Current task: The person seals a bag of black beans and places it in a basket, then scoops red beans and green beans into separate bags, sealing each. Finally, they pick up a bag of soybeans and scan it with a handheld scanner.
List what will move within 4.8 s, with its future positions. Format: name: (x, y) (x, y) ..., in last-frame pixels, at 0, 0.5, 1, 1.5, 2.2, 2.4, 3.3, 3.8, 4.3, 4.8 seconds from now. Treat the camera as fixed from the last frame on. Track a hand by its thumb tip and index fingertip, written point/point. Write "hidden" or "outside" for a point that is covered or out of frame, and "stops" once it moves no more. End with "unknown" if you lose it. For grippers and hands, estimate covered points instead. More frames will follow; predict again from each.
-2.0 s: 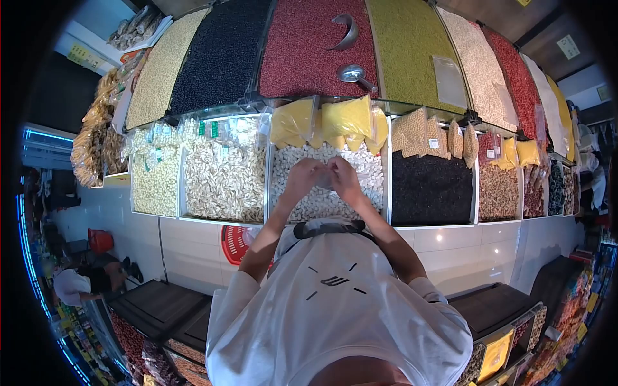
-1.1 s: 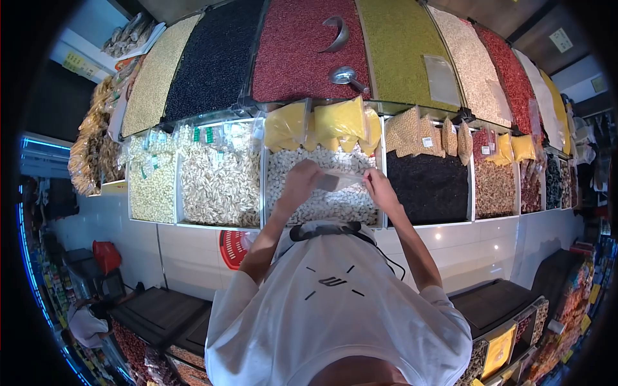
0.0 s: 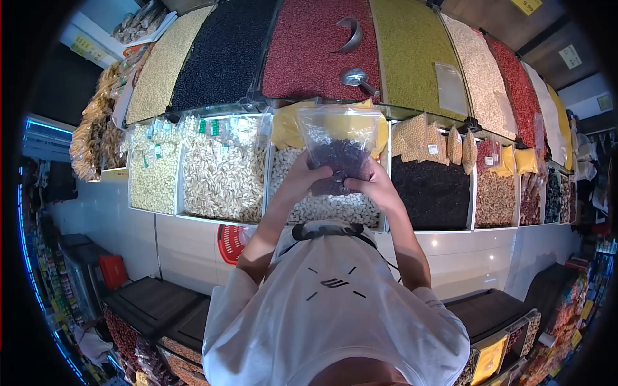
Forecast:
clear zip bag of red beans: (338, 154) (335, 154) (334, 157) (326, 151) (348, 161) (337, 167) (332, 220) (246, 247) (236, 248) (246, 247)
left hand: (334, 175)/(330, 145) (330, 166)/(330, 151) (327, 167)/(331, 153) (321, 160)/(321, 149) (336, 185)/(330, 159) (329, 183)/(330, 166) (304, 215)/(306, 210) (239, 265)/(238, 265) (246, 261)/(246, 261) (263, 257)/(264, 257)
right hand: (345, 184)/(346, 154) (344, 172)/(346, 154) (345, 171)/(344, 157) (344, 174)/(352, 152) (351, 177)/(354, 155) (342, 185)/(346, 159) (337, 230)/(334, 213) (304, 265)/(301, 247) (273, 264)/(282, 255) (276, 264)/(278, 257)

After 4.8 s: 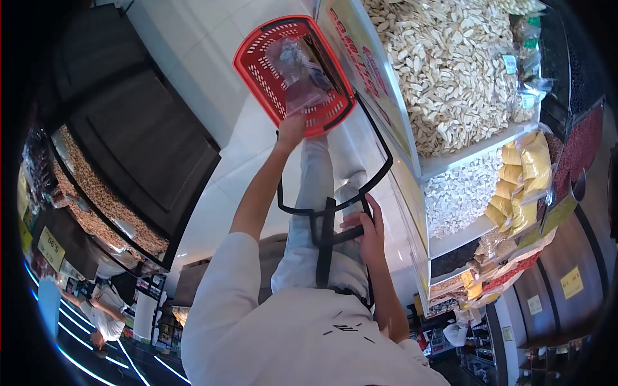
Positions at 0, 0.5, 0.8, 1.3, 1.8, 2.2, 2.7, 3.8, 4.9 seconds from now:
clear zip bag of red beans: (304, 95) (371, 178) (364, 189) (386, 224) (405, 209) (400, 201) (400, 216) (418, 254) hidden
red shopping basket with black handle: (295, 77) (333, 124) (339, 151) (364, 192) (368, 172) (362, 164) (367, 177) (385, 217) (385, 217)
metal scoop: (549, 194) (549, 194) (549, 194) (549, 194) (549, 194) (546, 185) (564, 243) (482, 286) (490, 291)
left hand: (303, 122)/(302, 122) (359, 243)/(362, 231) (358, 231)/(351, 224) (375, 252)/(363, 253) (375, 249)/(364, 251) (378, 255)/(372, 250) (386, 258)/(380, 253) (411, 265)/(408, 257) (525, 258)/(531, 248)
right hand: (364, 215)/(366, 197) (377, 250)/(375, 236) (394, 283)/(393, 276) (425, 283)/(426, 278) (538, 231)/(539, 226) (546, 204)/(542, 204) (544, 273)/(542, 267) (474, 298)/(468, 301) (481, 303)/(477, 306)

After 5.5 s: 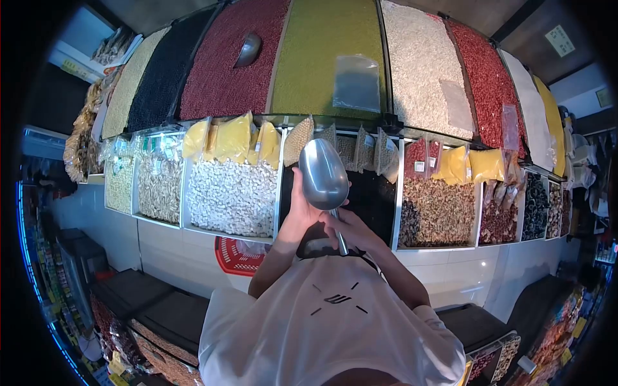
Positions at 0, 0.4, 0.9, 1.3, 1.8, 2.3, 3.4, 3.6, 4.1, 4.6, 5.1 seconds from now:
metal scoop: (324, 178) (322, 164) (300, 146) (307, 147) (347, 140) (421, 168) (389, 99) (375, 119) (359, 120) (354, 86) (363, 74)
clear zip bag for green beans: (356, 83) (356, 83) (356, 83) (356, 83) (356, 83) (356, 86) (353, 148) (345, 167) (295, 175) (228, 179) (320, 50)
left hand: (294, 167)/(333, 165) (320, 184)/(325, 175) (301, 167)/(303, 159) (308, 168)/(309, 161) (349, 163)/(355, 156) (361, 58)/(360, 50) (344, 158)/(344, 150) (330, 170)/(328, 160) (262, 184)/(263, 181) (203, 177)/(203, 172) (311, 41)/(313, 36)
right hand: (327, 216)/(326, 222) (335, 217)/(335, 214) outside outside (361, 194)/(364, 178) (407, 198)/(407, 200) (372, 148)/(376, 149) (362, 170)/(365, 171) (376, 149)/(379, 156) (362, 93)/(366, 103) (376, 89)/(373, 99)

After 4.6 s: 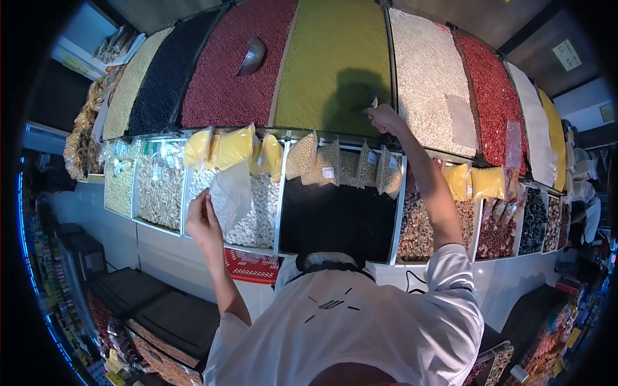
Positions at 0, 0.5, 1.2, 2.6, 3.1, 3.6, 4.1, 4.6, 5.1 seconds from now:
metal scoop: (359, 101) (370, 89) (364, 77) (366, 92) stops
clear zip bag for green beans: (230, 195) (329, 61) (326, 78) (338, 208) (342, 214) (340, 215) (337, 219) stops
left hand: (206, 196)/(206, 190) (318, 55)/(320, 50) (350, 62)/(348, 63) (330, 190)/(327, 185) (324, 215)/(327, 208) (317, 213)/(316, 211) (356, 224)/(357, 216) stops
right hand: (368, 110)/(371, 119) (382, 107)/(379, 117) (378, 84)/(380, 94) (353, 192)/(358, 194) (362, 212)/(365, 213) (361, 220)/(363, 217) stops

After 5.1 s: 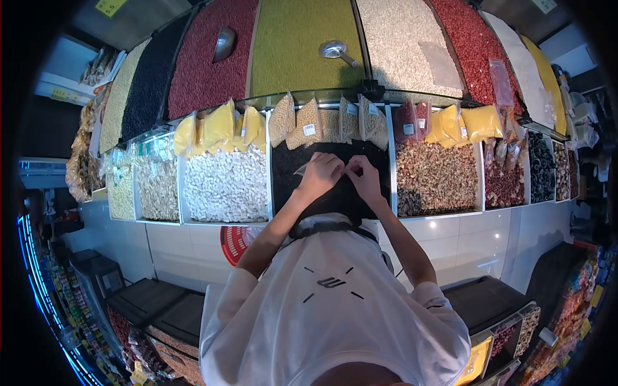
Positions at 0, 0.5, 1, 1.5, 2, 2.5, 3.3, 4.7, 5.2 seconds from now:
left hand: (341, 170)/(340, 168) (340, 169)/(338, 168) (334, 167)/(334, 164) (331, 169)/(331, 166) (324, 171)/(328, 164) (322, 169)/(325, 162) (312, 164)/(313, 162) (324, 161)/(324, 161) (326, 161)/(326, 161)
right hand: (346, 171)/(352, 162) (347, 171)/(350, 163) (345, 169)/(349, 161) (342, 167)/(345, 158) (339, 165)/(338, 156) (335, 165)/(332, 156) (328, 163)/(325, 154) (335, 160)/(336, 150) (338, 160)/(339, 150)

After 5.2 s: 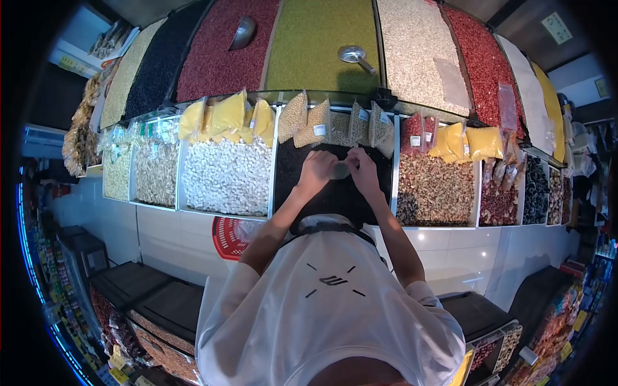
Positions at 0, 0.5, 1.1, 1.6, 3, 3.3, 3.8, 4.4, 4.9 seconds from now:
clear zip bag for green beans: (338, 170) (333, 169) (367, 136) (357, 139) (334, 178) (288, 233) (254, 254) (266, 235) (266, 235)
left hand: (335, 163)/(335, 162) (332, 165)/(335, 163) (363, 174)/(371, 133) (353, 164)/(357, 153) (325, 191)/(318, 159) (263, 244)/(262, 241) (242, 265)/(241, 266) (272, 251)/(275, 254) (303, 264)/(301, 266)
right hand: (346, 163)/(348, 153) (346, 163)/(349, 155) (406, 109)/(419, 96) (359, 168)/(366, 152) (347, 195)/(348, 176) (300, 241)/(287, 216) (280, 267)/(292, 251) (291, 262)/(297, 258) (321, 257)/(319, 255)

